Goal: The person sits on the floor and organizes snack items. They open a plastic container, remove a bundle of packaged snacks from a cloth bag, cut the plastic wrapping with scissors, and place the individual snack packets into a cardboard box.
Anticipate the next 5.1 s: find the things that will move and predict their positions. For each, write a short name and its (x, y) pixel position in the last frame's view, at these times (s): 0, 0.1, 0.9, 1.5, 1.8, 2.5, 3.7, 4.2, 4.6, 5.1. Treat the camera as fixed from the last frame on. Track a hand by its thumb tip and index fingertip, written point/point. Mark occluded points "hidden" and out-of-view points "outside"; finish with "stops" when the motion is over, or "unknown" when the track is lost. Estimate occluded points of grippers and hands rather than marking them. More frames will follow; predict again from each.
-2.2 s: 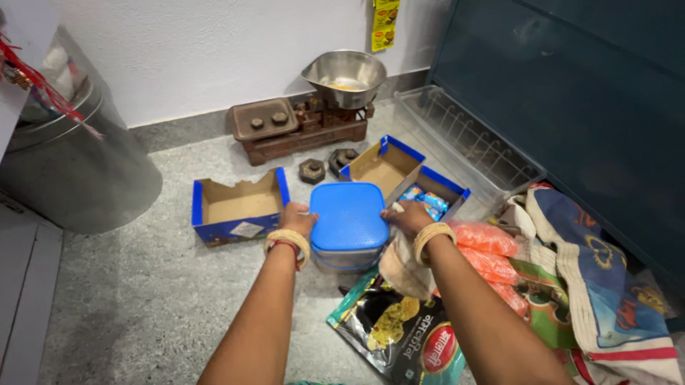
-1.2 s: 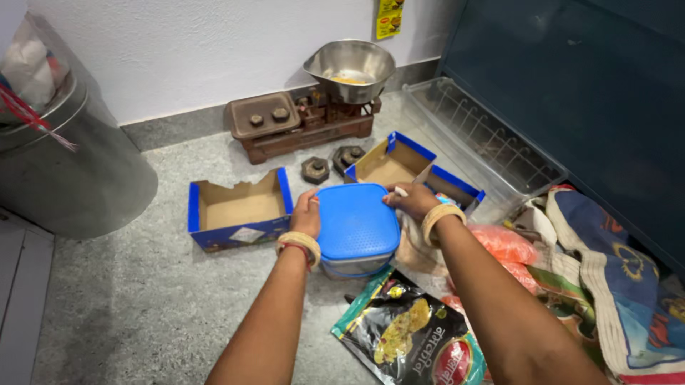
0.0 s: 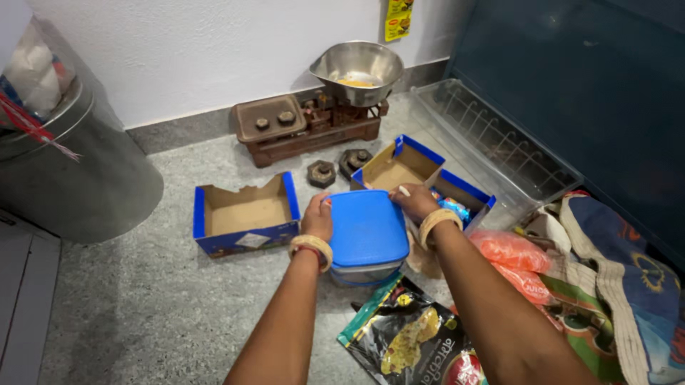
plastic container with blue lid: (366, 236) (366, 238) (364, 244) (362, 241) (363, 240) (352, 239) (336, 248) (339, 256) (334, 259) (319, 261)
beige cloth rag: (422, 257) (423, 259) (426, 308) (409, 320) (407, 318) (406, 288) (413, 302) (420, 319) (394, 290) (387, 297)
left hand: (326, 202)/(326, 196) (327, 203)/(324, 198) (339, 247)/(320, 258) (350, 260)/(353, 262) (351, 259)/(352, 264) (334, 253)/(318, 257) (296, 240)/(282, 232) (292, 232)/(288, 223) (313, 262)/(279, 257) (291, 257)/(268, 258)
right hand: (392, 196)/(392, 197) (391, 199)/(391, 200) (395, 254)/(392, 235) (385, 266)/(413, 241) (385, 261)/(408, 239) (393, 237)/(405, 216) (379, 253)/(384, 231) (382, 276)/(385, 273) (367, 244)/(370, 212) (360, 247)/(372, 226)

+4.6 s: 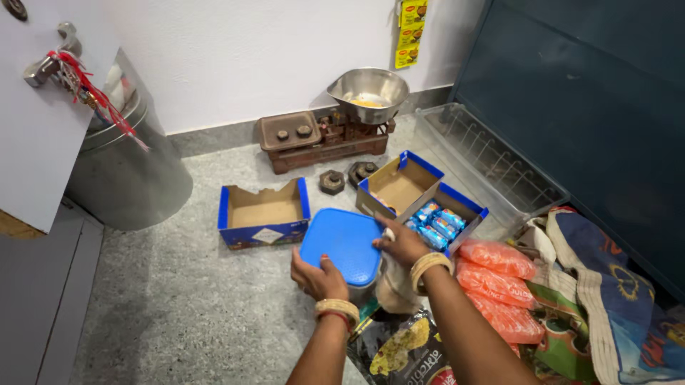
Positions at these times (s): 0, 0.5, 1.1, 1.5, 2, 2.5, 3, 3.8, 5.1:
plastic container with blue lid: (342, 253) (329, 256) (298, 262) (262, 263) (253, 254) (257, 246) (270, 237) (274, 239) (274, 242)
empty torn blue cardboard box: (264, 215) (264, 215) (264, 215) (264, 215) (264, 215) (263, 197) (287, 187) (367, 165) (429, 167)
beige cloth rag: (395, 286) (388, 291) (360, 310) (316, 316) (320, 294) (317, 268) (317, 254) (375, 229) (314, 293)
left hand: (324, 256)/(294, 249) (304, 252)/(283, 253) (263, 248)/(256, 257) (223, 260)/(217, 260) (214, 259)/(209, 257) (218, 250)/(213, 247) (232, 237)/(227, 234) (368, 209)/(370, 180) (246, 238)/(232, 227)
right hand: (372, 243)/(377, 215) (366, 244)/(378, 227) (332, 271)/(345, 256) (293, 270)/(308, 257) (291, 245)/(297, 252) (302, 223)/(304, 208) (306, 212)/(314, 206) (384, 189)/(393, 186) (302, 236)/(313, 220)

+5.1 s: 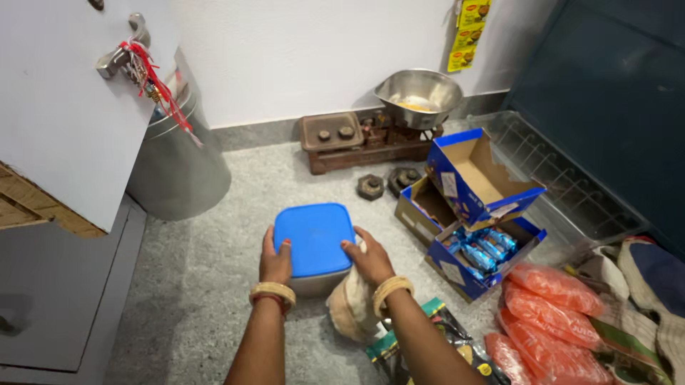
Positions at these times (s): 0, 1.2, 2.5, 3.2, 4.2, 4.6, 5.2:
plastic container with blue lid: (315, 248) (292, 221) (293, 211) stops
empty torn blue cardboard box: (482, 180) (482, 180) (482, 180) (482, 180) (489, 181) (491, 186) (674, 211)
beige cloth rag: (352, 305) (338, 284) (348, 272) (416, 304) (508, 291) (510, 277) (634, 303)
left hand: (286, 239)/(271, 227) (269, 228)/(256, 227) (268, 218)/(259, 221) (354, 241)/(349, 250) (484, 236)/(472, 210) (481, 240)/(465, 214) (529, 258)/(512, 229)
right hand: (344, 244)/(355, 227) (312, 240)/(331, 202) (320, 227)/(334, 196) (385, 248)/(390, 232) (496, 235)/(511, 204) (513, 216)/(525, 215) outside

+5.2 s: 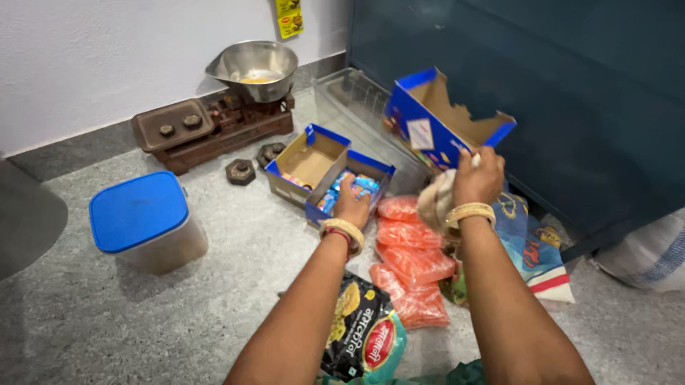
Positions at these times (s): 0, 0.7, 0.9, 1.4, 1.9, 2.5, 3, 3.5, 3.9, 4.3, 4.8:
beige cloth rag: (436, 201) (381, 232) (379, 231) (392, 256) (434, 249) (444, 282) (432, 292) (459, 279) (468, 265) (474, 264) (464, 275)
left hand: (369, 193)/(352, 173) (331, 209)/(321, 198) (341, 221)/(334, 211) (338, 232)/(320, 218) (383, 261)/(373, 248) (433, 249)/(438, 227) (433, 264)/(449, 244) (454, 261)/(452, 259) (453, 237)/(454, 222) (454, 228)/(445, 219) (463, 226)/(447, 227)
right hand: (462, 153)/(472, 154) (396, 183)/(402, 178) (392, 185)/(397, 184) (403, 218)/(407, 217) (470, 220)/(484, 214) (450, 243)/(463, 226) (438, 256)/(444, 253) (479, 232)/(491, 231) (468, 215)/(491, 211) (470, 220)/(489, 214) (474, 225)/(491, 220)

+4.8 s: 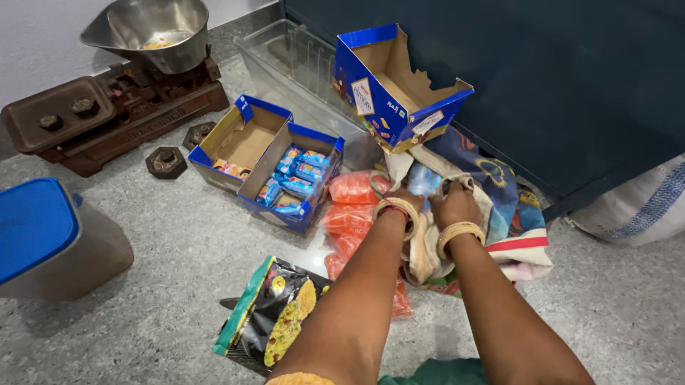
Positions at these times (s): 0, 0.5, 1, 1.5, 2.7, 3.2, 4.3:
beige cloth rag: (424, 252) (410, 263) (348, 270) (318, 276) (300, 311) (302, 316) (371, 244)
printed cloth bag: (482, 212) (478, 213) (462, 214) (462, 214) (462, 214) (462, 214) (464, 207)
wrapped bundle of blue snack packets: (425, 180) (415, 176) (362, 175) (334, 209) (259, 261) (258, 265) (251, 272)
left hand: (422, 197)/(407, 199) (432, 197)/(389, 183) (368, 197)/(358, 190) (307, 219)/(307, 203) (208, 280)/(193, 276) (199, 267)/(177, 253) (369, 212)/(361, 213)
right hand: (431, 197)/(449, 189) (432, 202)/(435, 198) (367, 204)/(375, 192) (346, 214)/(359, 199) (308, 268)/(324, 264) (306, 263)/(313, 265) (407, 195)/(410, 200)

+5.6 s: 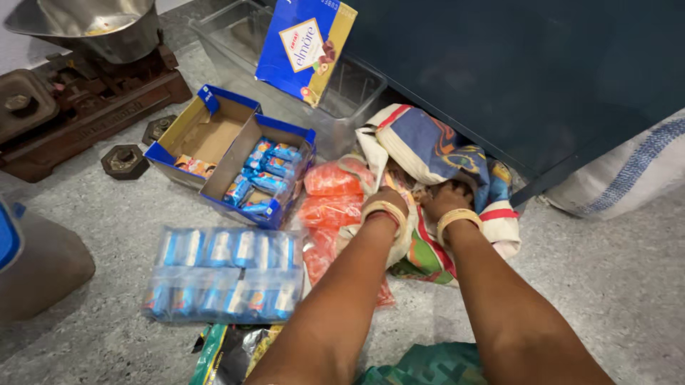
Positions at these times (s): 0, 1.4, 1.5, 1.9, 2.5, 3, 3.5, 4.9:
beige cloth rag: (399, 237) (401, 232) (403, 236) (427, 244) (417, 288) (391, 234) (411, 209) (407, 228)
printed cloth bag: (441, 190) (443, 200) (442, 203) (446, 203) (443, 207) (439, 214) (446, 228) (464, 226)
wrapped bundle of orange-brown snack packets: (412, 187) (418, 170) (417, 171) (420, 180) (427, 173) (425, 175) (449, 185) (480, 178)
left hand: (396, 202)/(378, 192) (414, 187)/(411, 180) (429, 189)/(429, 176) (452, 222)/(456, 207) (474, 218)/(466, 204) (392, 174)/(375, 174) (442, 122)/(433, 129) (432, 152)/(427, 162)
right hand: (420, 196)/(450, 175) (435, 180)/(443, 172) (434, 178)/(442, 171) (447, 175)/(455, 175) (465, 156)/(471, 166) (453, 152)/(464, 163) (450, 159)/(463, 171) (528, 153)/(546, 158)

